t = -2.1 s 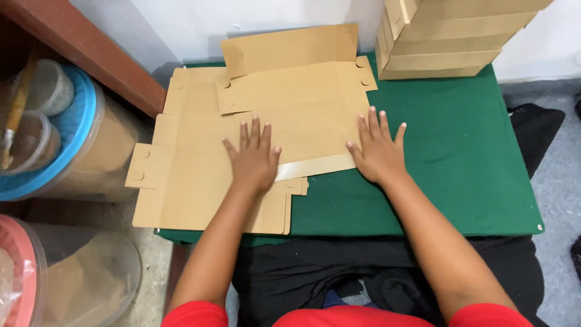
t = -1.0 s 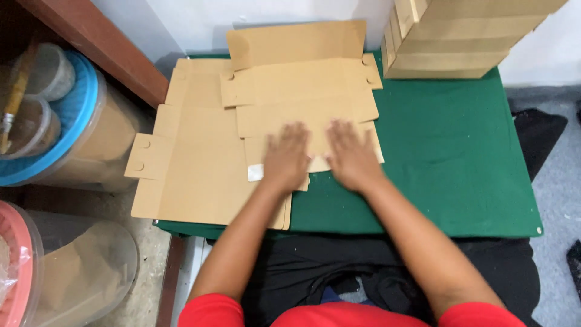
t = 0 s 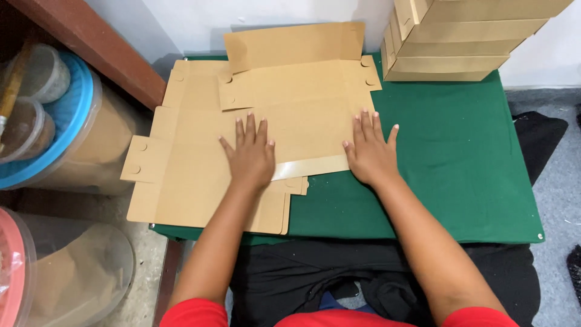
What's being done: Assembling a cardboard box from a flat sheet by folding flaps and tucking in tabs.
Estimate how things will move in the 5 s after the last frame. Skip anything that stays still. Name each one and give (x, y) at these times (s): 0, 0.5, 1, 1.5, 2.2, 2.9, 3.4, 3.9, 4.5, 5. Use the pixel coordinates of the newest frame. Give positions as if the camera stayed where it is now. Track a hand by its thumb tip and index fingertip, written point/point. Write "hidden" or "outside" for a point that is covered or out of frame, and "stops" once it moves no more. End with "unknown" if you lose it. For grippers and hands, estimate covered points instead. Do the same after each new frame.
brown cardboard box blank: (300, 102) (300, 102) (298, 103) (297, 102) (308, 114) (347, 139) stops
left hand: (272, 142)/(264, 122) (298, 147)/(285, 127) (270, 143)/(266, 125) (281, 168)/(280, 152) (282, 161)/(278, 151) (319, 146)/(313, 138) (331, 145)/(332, 128) (328, 147)/(327, 128) (335, 155)/(331, 134) (338, 154)/(340, 135)
right hand: (346, 142)/(356, 119) (346, 144)/(358, 118) (338, 174)/(336, 146) (328, 171)/(336, 164) (343, 152)/(345, 149) (364, 151)/(372, 138) (389, 138)/(389, 126) (364, 141)/(362, 122) (379, 144)/(377, 127) (358, 147)/(351, 130)

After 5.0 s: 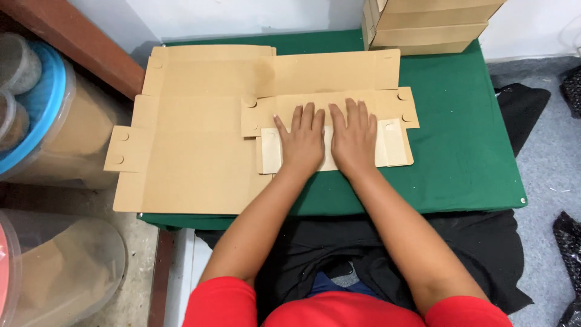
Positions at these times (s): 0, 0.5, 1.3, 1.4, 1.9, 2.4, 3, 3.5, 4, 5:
brown cardboard box blank: (330, 117) (329, 115) (334, 116) (334, 117) (335, 115) (334, 116) (336, 119) (337, 118) (337, 116) (350, 122)
left hand: (320, 132)/(322, 113) (314, 138)/(310, 118) (329, 169)/(319, 132) (319, 162)/(306, 129) (328, 102)/(328, 94) (296, 104)/(296, 92) (299, 113)/(291, 97) (302, 115)/(291, 97) (309, 119)/(305, 100) (357, 137)/(355, 118)
right hand: (339, 122)/(332, 105) (366, 121)/(372, 97) (323, 144)/(331, 114) (341, 135)/(355, 106) (340, 104)/(342, 78) (385, 96)/(389, 74) (386, 107)/(394, 78) (387, 110)/(402, 82) (384, 112)/(402, 82) (358, 122)/(368, 96)

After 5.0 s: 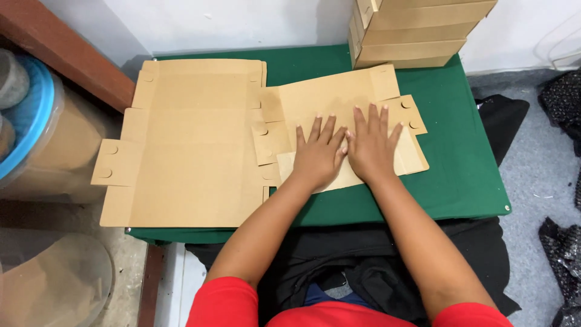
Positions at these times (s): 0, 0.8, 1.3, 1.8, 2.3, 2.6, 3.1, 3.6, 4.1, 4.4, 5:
brown cardboard box blank: (340, 133) (340, 132) (333, 128) (286, 119) (268, 93) (267, 96) (274, 119) (274, 129) (243, 95) (230, 85) (255, 94)
left hand: (346, 148)/(344, 130) (275, 123)/(256, 107) (263, 107)/(267, 104) (196, 99)/(201, 93) (189, 121)/(188, 115) (159, 114)/(197, 134) (141, 114)/(180, 111) (196, 117)/(197, 111) (181, 121)/(172, 107) (171, 132)/(161, 118) (157, 140)/(141, 135)
right hand: (347, 133)/(357, 108) (402, 134)/(412, 134) (412, 123)/(415, 124) (378, 119)/(380, 111) (347, 130)/(360, 106) (325, 139)/(341, 117) (365, 143)/(360, 113) (372, 111)/(369, 91) (352, 117)/(356, 104) (331, 124)/(333, 115) (329, 120)/(325, 94)

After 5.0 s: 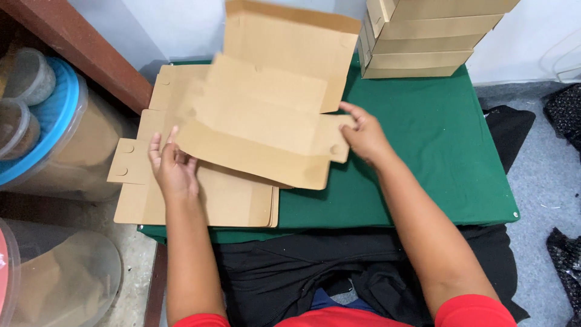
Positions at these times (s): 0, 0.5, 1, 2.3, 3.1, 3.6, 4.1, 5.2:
left hand: (174, 144)/(159, 138) (236, 147)/(222, 127) (342, 168)/(334, 159) (320, 124)/(320, 124) (313, 123)/(314, 121) (314, 122)/(316, 119) (317, 121)/(319, 122) (319, 120)/(319, 120)
right hand: (340, 128)/(337, 103) (350, 118)/(352, 109) (349, 110)/(349, 104) (329, 127)/(331, 129) (325, 127)/(327, 129) (326, 128)/(328, 130) (327, 128)/(330, 130) (327, 122)/(325, 127)

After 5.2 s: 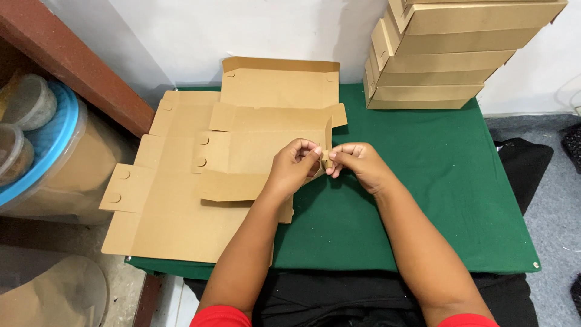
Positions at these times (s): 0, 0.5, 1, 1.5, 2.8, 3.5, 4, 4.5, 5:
brown cardboard box blank: (272, 129) (272, 129) (271, 128) (273, 126) (295, 139) (272, 156) (278, 153) (275, 153) (276, 163)
left hand: (319, 151)/(319, 151) (317, 157)/(322, 150) (315, 157)/(323, 150) (327, 119)/(318, 115) (321, 170)/(326, 109) (292, 127)/(283, 120) (323, 127)/(348, 99) (317, 97)/(325, 99) (305, 98)/(310, 102)
right hand: (327, 153)/(325, 158) (326, 159)/(325, 158) (328, 148)/(327, 153) (344, 138)/(347, 119) (362, 121)/(360, 124) (348, 137)/(355, 124) (340, 144)/(338, 135) (361, 143)/(359, 139) (354, 143)/(351, 139)

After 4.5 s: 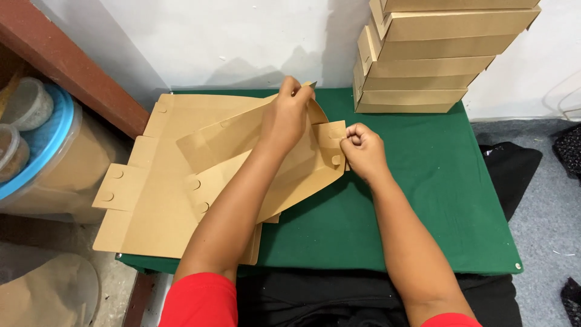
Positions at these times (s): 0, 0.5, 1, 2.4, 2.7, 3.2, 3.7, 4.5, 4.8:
brown cardboard box blank: (263, 153) (264, 162) (261, 123) stops
left hand: (302, 99)/(310, 100) (292, 100)/(297, 103) (312, 101)/(311, 76) (313, 133)/(310, 130) (315, 134)/(313, 132) (315, 134)/(313, 132) (317, 135)/(315, 131) (320, 138)/(318, 129) (325, 141)/(323, 131)
right hand: (348, 144)/(346, 140) (340, 143)/(337, 139) (335, 138)/(337, 132) (329, 138)/(329, 139) (329, 137)/(330, 139) (328, 135)/(329, 137) (326, 135)/(327, 135) (334, 130)/(332, 133) (329, 132)/(328, 136)

